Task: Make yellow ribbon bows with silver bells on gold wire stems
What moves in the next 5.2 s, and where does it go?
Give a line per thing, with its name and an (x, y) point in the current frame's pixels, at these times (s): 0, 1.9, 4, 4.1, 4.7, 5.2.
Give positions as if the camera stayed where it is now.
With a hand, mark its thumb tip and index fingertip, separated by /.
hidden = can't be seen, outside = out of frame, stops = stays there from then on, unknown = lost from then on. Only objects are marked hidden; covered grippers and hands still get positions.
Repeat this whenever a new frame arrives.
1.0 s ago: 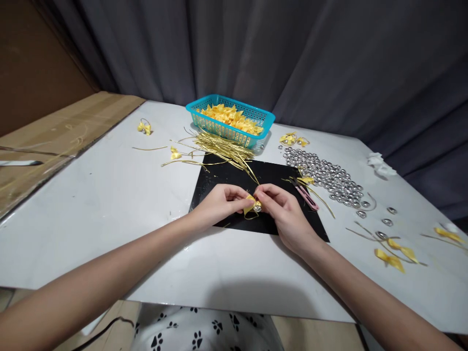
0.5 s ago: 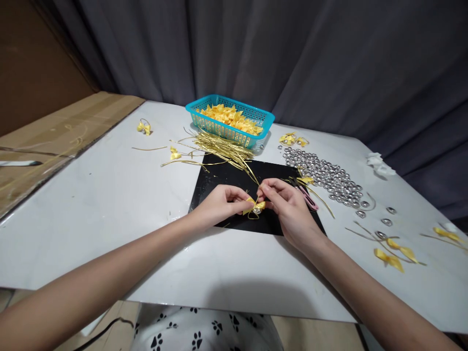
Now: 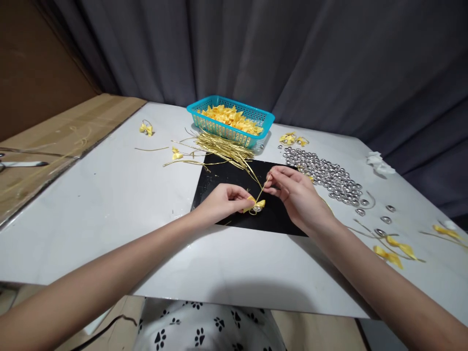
yellow ribbon bow with silver bell: (254, 206) (255, 208) (248, 218) (249, 218) (251, 212) (248, 212)
pink thread snips: (307, 195) (307, 195) (307, 195) (307, 195) (315, 181) (304, 185)
gold wire strand: (261, 192) (273, 183) (268, 192) (271, 189) (269, 196) (270, 192)
right hand: (268, 169)/(271, 177) (293, 158)/(292, 152) (287, 168)/(288, 169) (291, 170)/(292, 171) (309, 184)/(313, 189) (304, 191)/(294, 200)

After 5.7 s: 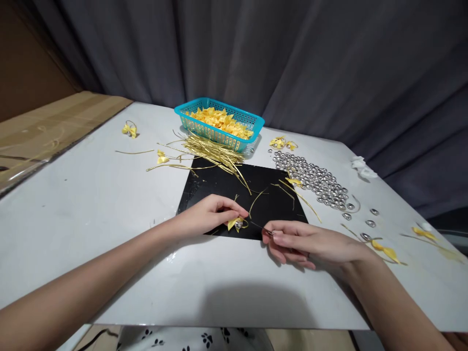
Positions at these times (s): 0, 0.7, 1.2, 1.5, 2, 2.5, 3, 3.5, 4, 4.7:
pink thread snips: (265, 230) (256, 223) (252, 221) (255, 220) (251, 221) stops
left hand: (242, 214)/(248, 217) (242, 222)/(250, 210) (242, 223)/(250, 211) (241, 221)/(250, 208) (240, 223)/(250, 209) stops
right hand: (268, 236)/(269, 244) (258, 221)/(270, 241) (254, 219)/(267, 237) (258, 220)/(272, 236) (253, 220)/(267, 236) stops

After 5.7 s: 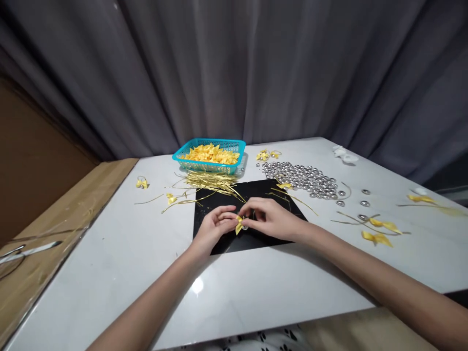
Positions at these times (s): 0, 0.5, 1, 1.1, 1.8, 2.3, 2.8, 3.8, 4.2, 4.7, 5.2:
pink thread snips: (276, 224) (293, 219) stops
right hand: (243, 221)/(243, 218) (244, 215)/(244, 217) (246, 226)/(241, 227) (248, 222)/(245, 224) stops

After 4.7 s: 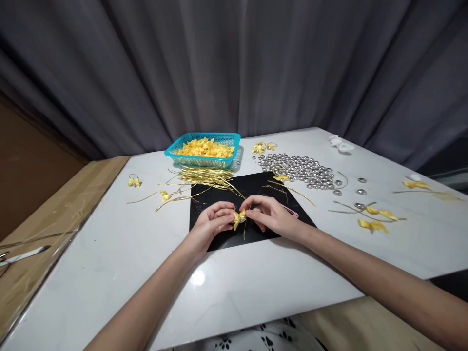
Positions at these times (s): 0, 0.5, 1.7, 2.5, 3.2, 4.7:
left hand: (237, 215)/(233, 206) (238, 214)/(234, 208) (242, 218)/(236, 215) (236, 216)/(234, 212) (239, 217)/(236, 219) (239, 216)/(238, 218)
right hand: (243, 213)/(242, 214) (239, 222)/(241, 217) (238, 221)/(243, 217) (239, 219)/(245, 214) stops

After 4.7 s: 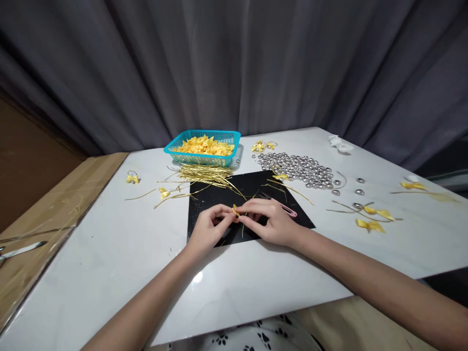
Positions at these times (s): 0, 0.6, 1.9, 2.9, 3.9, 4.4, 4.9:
left hand: (238, 213)/(236, 216) (236, 212)/(234, 217) (229, 202)/(230, 207) (230, 204)/(236, 216) (236, 212)/(236, 226) (241, 215)/(244, 226) (237, 210)/(241, 221)
right hand: (240, 217)/(233, 214) (242, 205)/(236, 204) (241, 210)/(243, 210) (242, 204)/(242, 206) (239, 221)/(233, 204) (244, 207)/(243, 210) (244, 201)/(246, 205)

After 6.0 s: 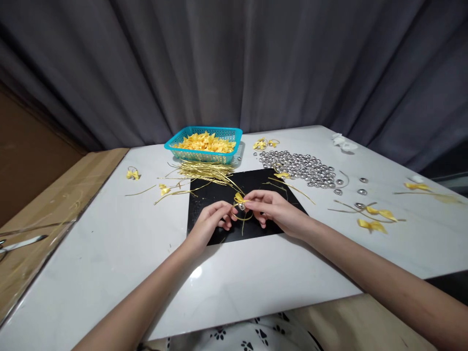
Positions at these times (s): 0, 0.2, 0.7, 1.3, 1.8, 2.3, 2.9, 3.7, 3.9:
yellow ribbon bow with silver bell: (240, 202) (239, 203) (239, 201) (238, 199) (234, 206) (235, 205) (236, 206) (228, 199) (224, 198)
left hand: (233, 204)/(237, 215) (236, 208)/(236, 216) (238, 214)/(238, 213) (238, 215)/(235, 206) (229, 220)/(233, 208) (229, 218)/(231, 207) (238, 217)/(230, 212) (233, 214)/(223, 207) (229, 216)/(221, 206)
right hand: (243, 203)/(243, 205) (242, 205)/(243, 206) (242, 203)/(242, 207) (240, 213)/(242, 208) (247, 208)/(242, 199) (243, 217)/(239, 207) (240, 216)/(247, 205) (241, 214)/(243, 203) (235, 217)/(236, 207)

